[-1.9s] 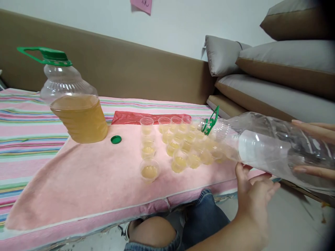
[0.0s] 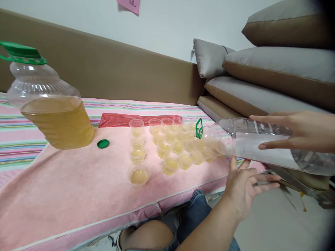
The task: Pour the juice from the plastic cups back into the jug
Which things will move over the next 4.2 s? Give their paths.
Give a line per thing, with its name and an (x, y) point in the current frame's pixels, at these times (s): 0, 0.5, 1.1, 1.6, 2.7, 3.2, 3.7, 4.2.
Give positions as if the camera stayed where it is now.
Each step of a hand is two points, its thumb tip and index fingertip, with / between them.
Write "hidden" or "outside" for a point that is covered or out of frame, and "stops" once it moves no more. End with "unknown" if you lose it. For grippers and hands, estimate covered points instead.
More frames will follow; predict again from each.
empty clear plastic jug with pink label: (264, 143) (265, 136) (255, 129) (253, 124) (246, 123) (237, 111) (228, 105) (225, 98)
left hand: (262, 173)/(248, 151) (252, 163)/(244, 152) (257, 173)/(252, 159) (257, 171)/(256, 161) (285, 196)/(272, 176) (294, 197)/(270, 174) (289, 197)/(267, 172) (290, 197)/(267, 171)
right hand: (258, 145)/(249, 118) (256, 139)/(246, 112) (254, 134)/(241, 112) (253, 130)/(239, 109) (246, 128)/(240, 108) (238, 121)/(224, 104) (234, 115)/(215, 101) (230, 104)/(207, 98)

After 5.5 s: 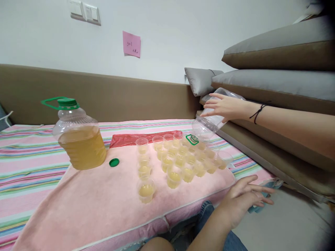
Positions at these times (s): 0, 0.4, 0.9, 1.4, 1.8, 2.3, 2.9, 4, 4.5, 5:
empty clear plastic jug with pink label: (216, 114) (230, 124) (261, 143) (235, 224) (55, 203) (54, 189) (46, 193) (57, 195) (57, 185) (62, 175)
left hand: (267, 196)/(259, 176) (261, 194)/(253, 177) (235, 181)/(228, 176) outside/(185, 190) outside/(42, 218) (60, 222)/(25, 200) (60, 218)/outside (87, 223)/(46, 221) (89, 223)/(61, 212) (85, 221)/(57, 207)
right hand: (217, 121)/(201, 118) (233, 129)/(219, 117) (269, 155)/(270, 130) outside/(224, 179) outside/(166, 201) unknown

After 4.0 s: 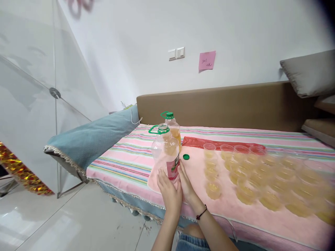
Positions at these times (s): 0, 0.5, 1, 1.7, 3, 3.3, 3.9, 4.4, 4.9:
empty clear plastic jug with pink label: (166, 158) (165, 153) (166, 149) stops
green jug cap: (186, 157) (186, 157) (186, 157) (186, 157) (183, 150) (177, 115) (163, 122) (163, 122) (163, 117)
left hand: (177, 179)/(162, 168) (177, 181)/(165, 168) (175, 178)/(163, 164) (218, 166)/(215, 168) (197, 175)/(192, 181) (197, 174)/(191, 181) (206, 177)/(199, 180) (207, 176)/(200, 180) (213, 168)/(205, 174)
right hand: (179, 165)/(174, 157) (177, 159)/(178, 152) (197, 170)/(190, 161) (234, 189)/(237, 192) (176, 146)/(180, 147) (175, 112)/(179, 113) (158, 123)/(163, 121) (161, 126)/(163, 119) (256, 164)/(283, 183)

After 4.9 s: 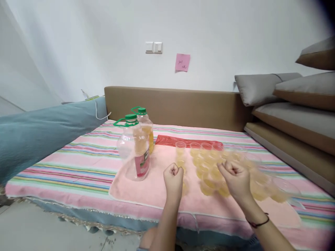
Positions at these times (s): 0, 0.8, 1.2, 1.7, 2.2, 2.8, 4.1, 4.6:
left hand: (182, 169)/(175, 177) (239, 180)/(201, 147) (239, 180)/(200, 150) (237, 183)/(199, 151) (236, 183)/(198, 151) (241, 185)/(199, 151) (227, 188)/(191, 157) (227, 188)/(191, 157)
right hand: (218, 162)/(237, 178) (233, 177)/(249, 154) (233, 182)/(248, 156) (234, 183)/(253, 158) (232, 184)/(251, 158) (231, 185)/(248, 157) (232, 187)/(250, 164) (232, 187)/(244, 163)

